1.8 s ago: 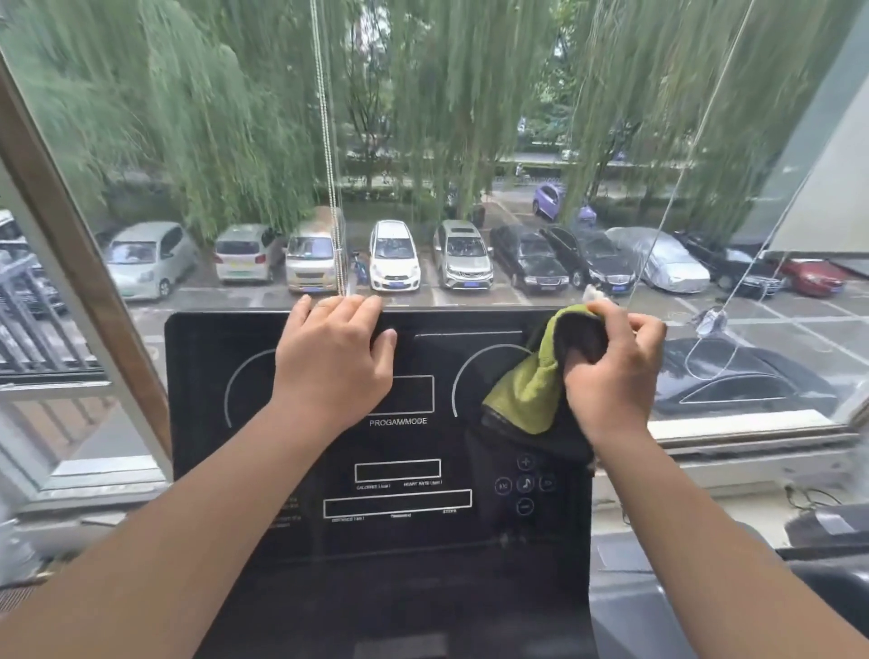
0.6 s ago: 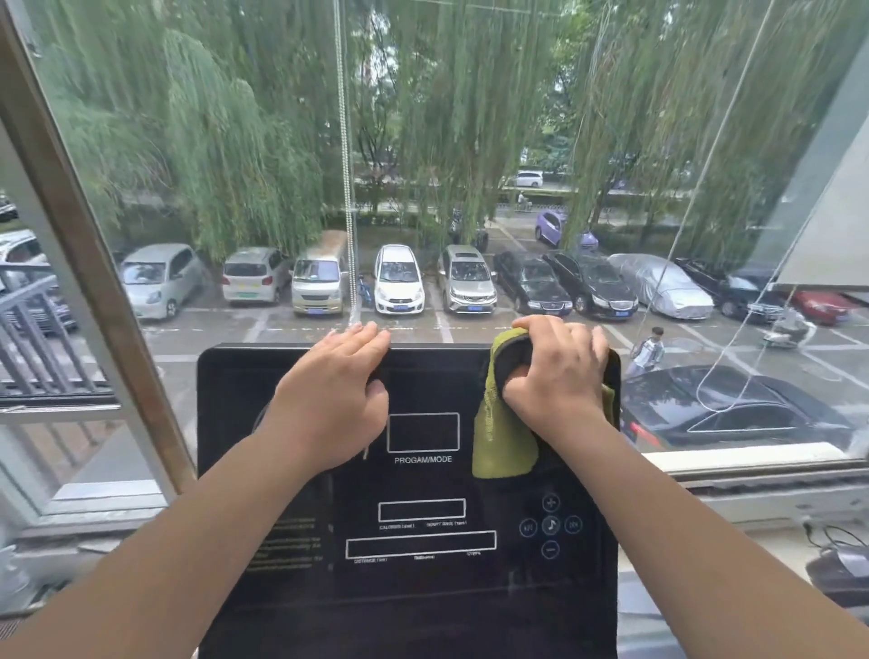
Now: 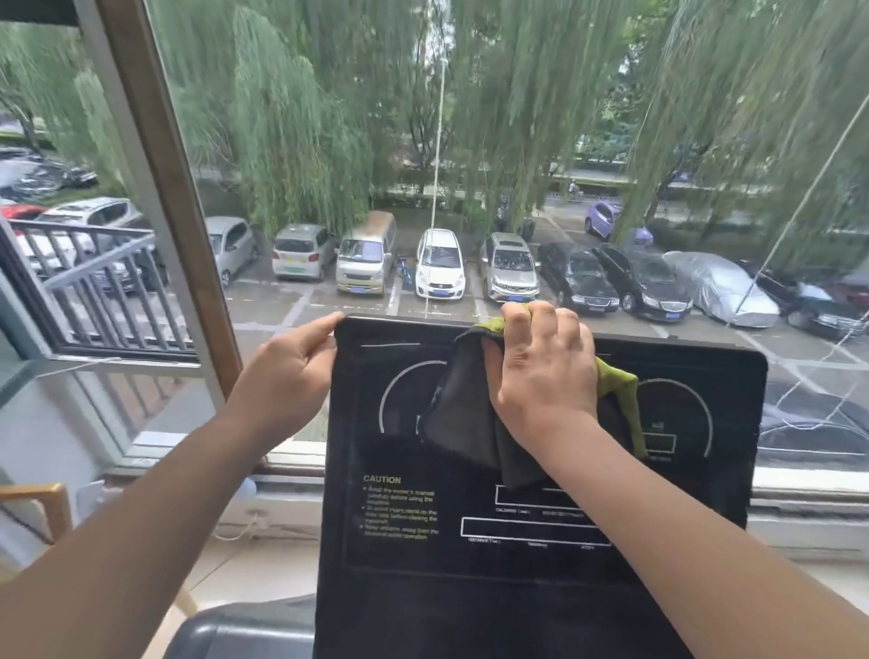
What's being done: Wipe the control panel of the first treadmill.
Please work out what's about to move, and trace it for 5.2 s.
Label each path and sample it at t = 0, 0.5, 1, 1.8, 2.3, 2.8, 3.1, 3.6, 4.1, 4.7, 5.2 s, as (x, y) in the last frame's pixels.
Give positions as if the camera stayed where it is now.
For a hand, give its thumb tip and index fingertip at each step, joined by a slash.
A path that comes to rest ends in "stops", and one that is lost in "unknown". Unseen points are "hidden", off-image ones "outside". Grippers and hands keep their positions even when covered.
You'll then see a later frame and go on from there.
green and gray cleaning cloth: (509, 397) (409, 393) (417, 487) (328, 622) (394, 564) (412, 408) (524, 386) (682, 527) outside outside outside
left hand: (328, 341)/(348, 310) (288, 390)/(289, 346) (252, 521)/(263, 472) outside/(332, 639) (370, 515)/(369, 500) (481, 411)/(431, 382) (615, 414)/(568, 380) (720, 591)/(745, 553) outside outside outside
right hand: (511, 355)/(513, 317) (362, 352)/(379, 303) (332, 479)/(321, 421) (331, 610)/(322, 556) (485, 536)/(496, 589) (738, 469)/(752, 459) (784, 471)/(734, 472) (796, 585)/(763, 579) outside outside outside

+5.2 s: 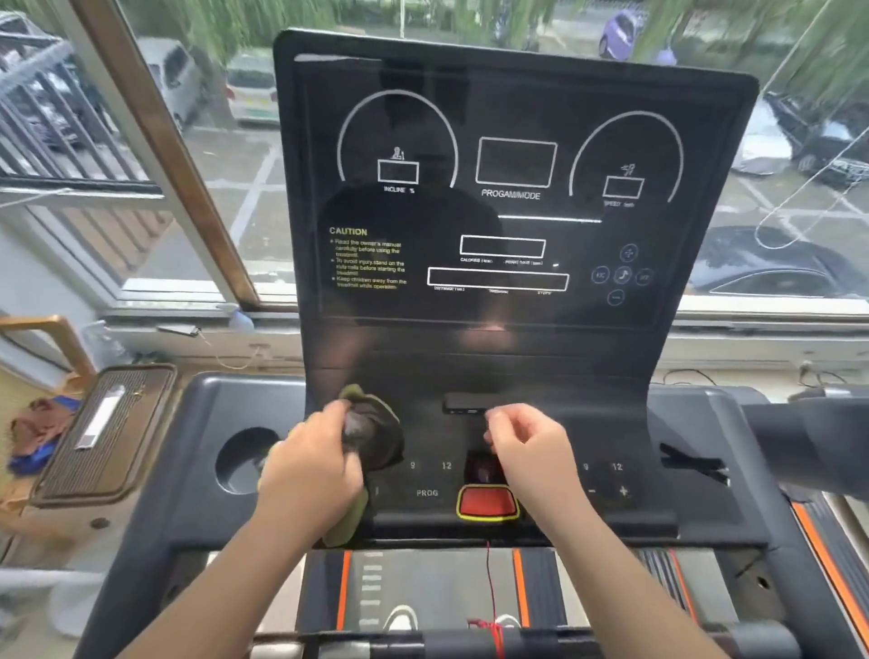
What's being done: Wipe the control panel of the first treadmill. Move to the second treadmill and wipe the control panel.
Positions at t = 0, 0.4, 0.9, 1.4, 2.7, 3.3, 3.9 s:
green and gray cleaning cloth: (364, 448) (519, 465) (699, 571) (679, 586) (660, 453) (797, 583) outside
left hand: (352, 452)/(351, 417) (521, 461)/(528, 428) (697, 559)/(695, 533) (670, 539)/(680, 521) (670, 439)/(672, 420) (830, 535)/(768, 482) outside
right hand: (496, 414)/(486, 429) (665, 464)/(658, 449) (770, 526)/(757, 517) (742, 531)/(728, 525) (685, 445)/(663, 435) outside/(793, 525) unknown

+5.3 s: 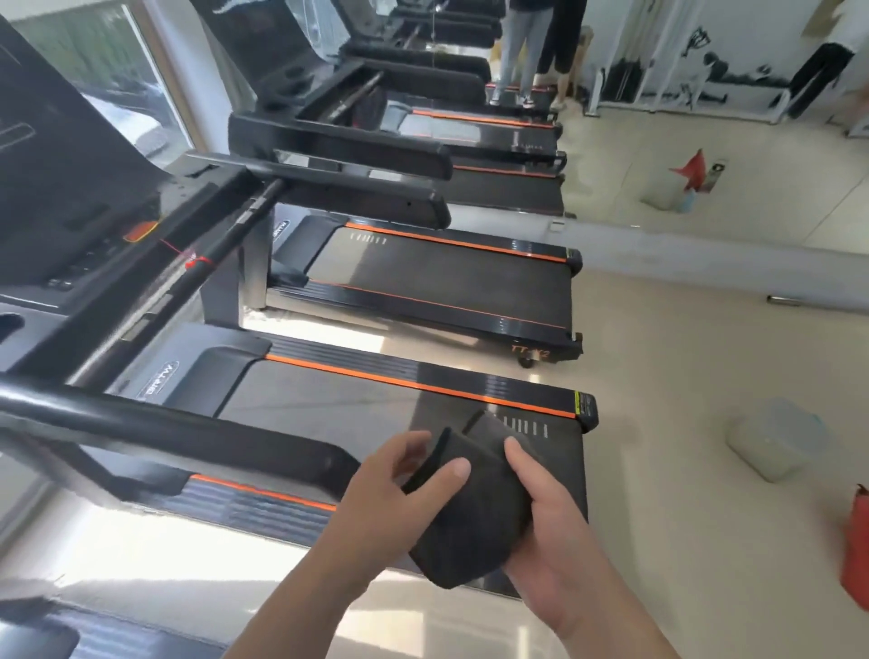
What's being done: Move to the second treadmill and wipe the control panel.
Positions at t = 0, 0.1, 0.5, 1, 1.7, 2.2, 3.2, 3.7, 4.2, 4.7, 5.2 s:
green and gray cleaning cloth: (468, 503) (490, 495) (451, 389) (369, 213) (211, 154) (26, 139) outside outside outside outside outside
left hand: (466, 459)/(447, 435) (488, 446)/(481, 447) (451, 350)/(444, 359) (366, 209)/(367, 196) (198, 132)/(197, 151) outside/(10, 131) outside outside outside outside outside
right hand: (503, 436)/(474, 452) (523, 417)/(485, 438) (455, 341)/(474, 345) (365, 179)/(364, 204) (175, 124)/(180, 152) outside/(15, 113) outside outside outside outside outside

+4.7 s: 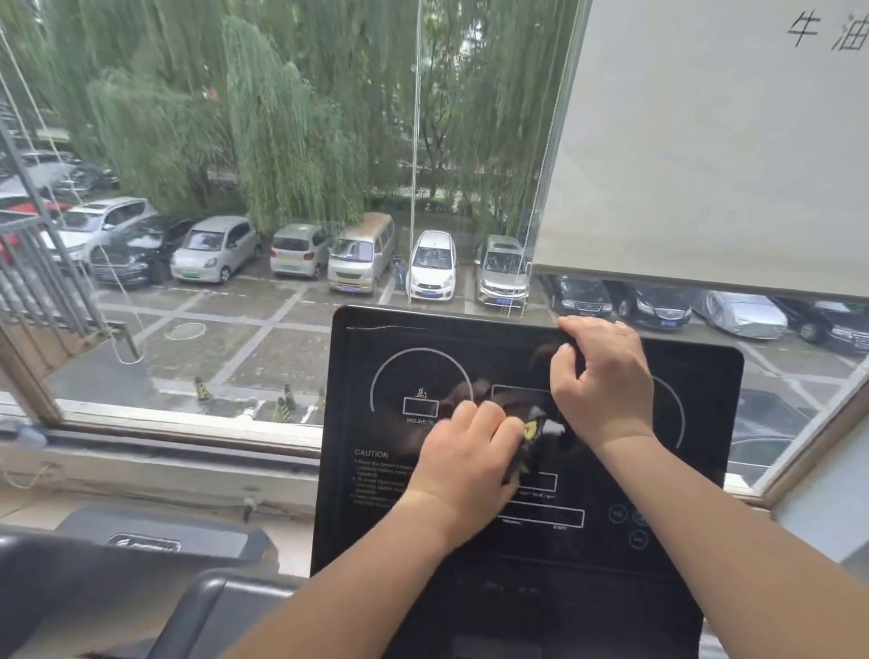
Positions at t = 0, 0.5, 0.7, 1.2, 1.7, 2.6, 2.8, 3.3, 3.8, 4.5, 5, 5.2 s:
green and gray cleaning cloth: (527, 438) (512, 418) (459, 331) (533, 341) (619, 342) (694, 378) (698, 374) (671, 381) (687, 453) (676, 452) (704, 572) (702, 610)
left hand: (510, 466)/(508, 434) (498, 451)/(495, 417) (474, 349)/(441, 325) (543, 362)/(512, 338) (622, 365)/(598, 336) (684, 401)/(676, 365) (698, 411)/(690, 370) (661, 421)/(653, 379) (663, 484)/(668, 446) (653, 473)/(652, 439) (676, 598)/(691, 570) (668, 628)/(697, 603)
right hand: (571, 350)/(560, 328) (617, 362)/(579, 326) (690, 364)/(671, 340) (743, 392)/(700, 342) (748, 333)/(699, 342) (791, 333)/(705, 347) (791, 335)/(708, 346) (734, 361)/(704, 338) (733, 461)/(685, 469) (725, 475)/(683, 475) (725, 479)/(675, 489) (718, 509)/(678, 520)

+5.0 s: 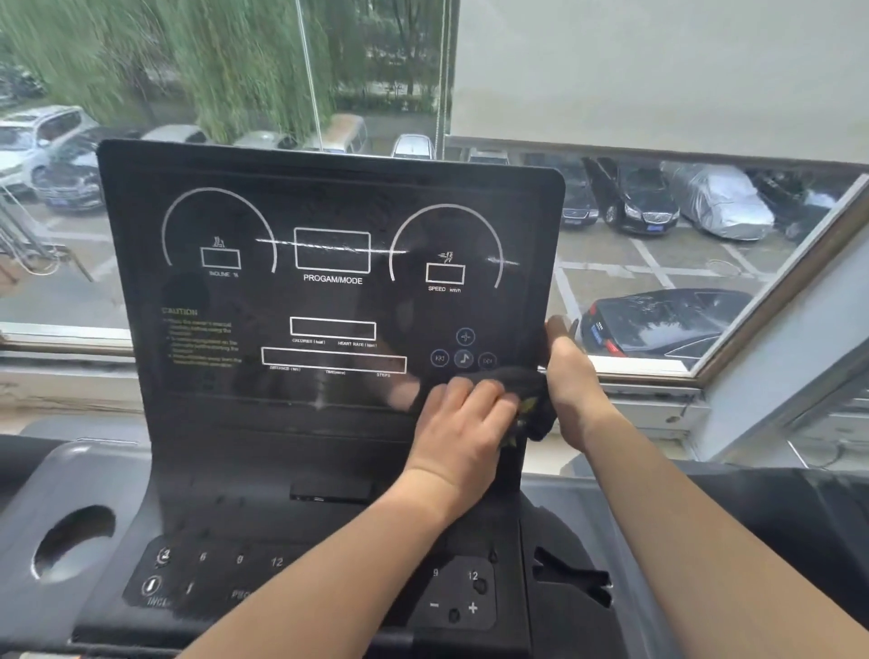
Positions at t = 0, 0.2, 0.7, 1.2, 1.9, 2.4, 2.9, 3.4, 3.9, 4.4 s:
green and gray cleaning cloth: (519, 405) (511, 437) (466, 328) (428, 302) (274, 332) (344, 364) (476, 424) (409, 444) (275, 437) (123, 295)
left hand: (490, 430)/(506, 403) (478, 454)/(508, 431) (436, 353)/(450, 323) (395, 327)/(410, 296) (297, 365)/(259, 339) (306, 394)/(322, 356) (438, 453)/(468, 419) (365, 481)/(402, 438) (226, 471)/(264, 424) (92, 329)/(109, 287)
right hand: (553, 319)/(513, 336) (543, 348)/(508, 363) (534, 356)/(522, 354) (537, 357)/(525, 350) (538, 352)/(537, 348) (534, 349)/(522, 354) (532, 348)/(520, 358) (541, 358)/(534, 362) (364, 424)/(345, 420) (300, 369)/(275, 366)

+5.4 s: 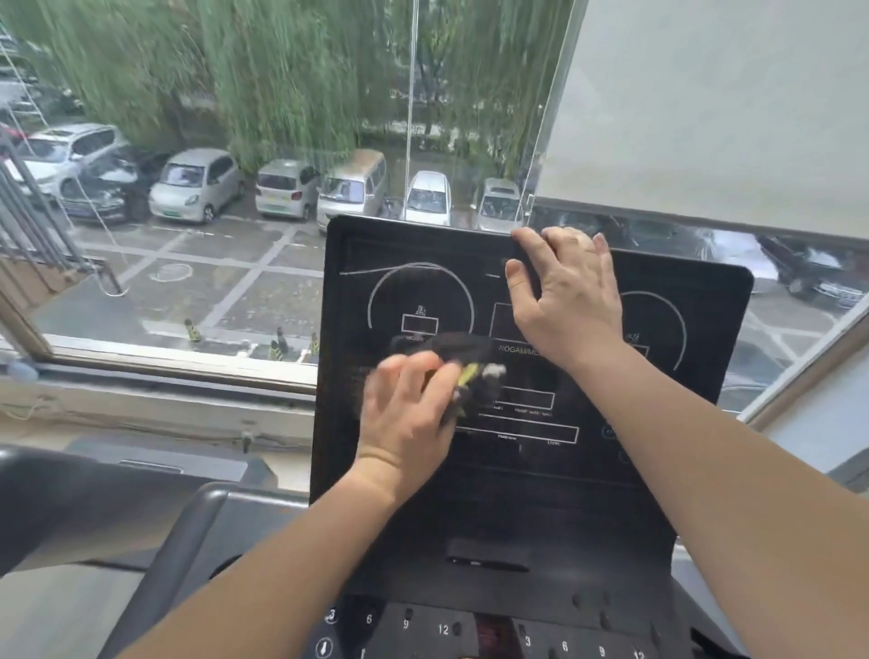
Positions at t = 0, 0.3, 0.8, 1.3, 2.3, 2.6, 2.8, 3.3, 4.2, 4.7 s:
green and gray cleaning cloth: (462, 374) (452, 353) (481, 389) (492, 402) (393, 396) (375, 424) (373, 437) (383, 544) (413, 589) (526, 640)
left hand: (443, 402)/(450, 362) (428, 362)/(442, 333) (449, 389)/(468, 367) (463, 407)/(482, 379) (362, 423)/(368, 375) (339, 445)/(352, 401) (345, 468)/(350, 425) (379, 569)/(368, 536) (420, 618)/(400, 587) outside/(502, 615)
right hand: (515, 264)/(520, 231) (518, 272)/(520, 229) (532, 270)/(526, 229) (538, 263)/(529, 228) (504, 308)/(524, 249) (446, 439)/(432, 416) (459, 482)/(437, 473) (490, 554)/(466, 545) (571, 607)/(560, 642) (662, 607)/(658, 574)

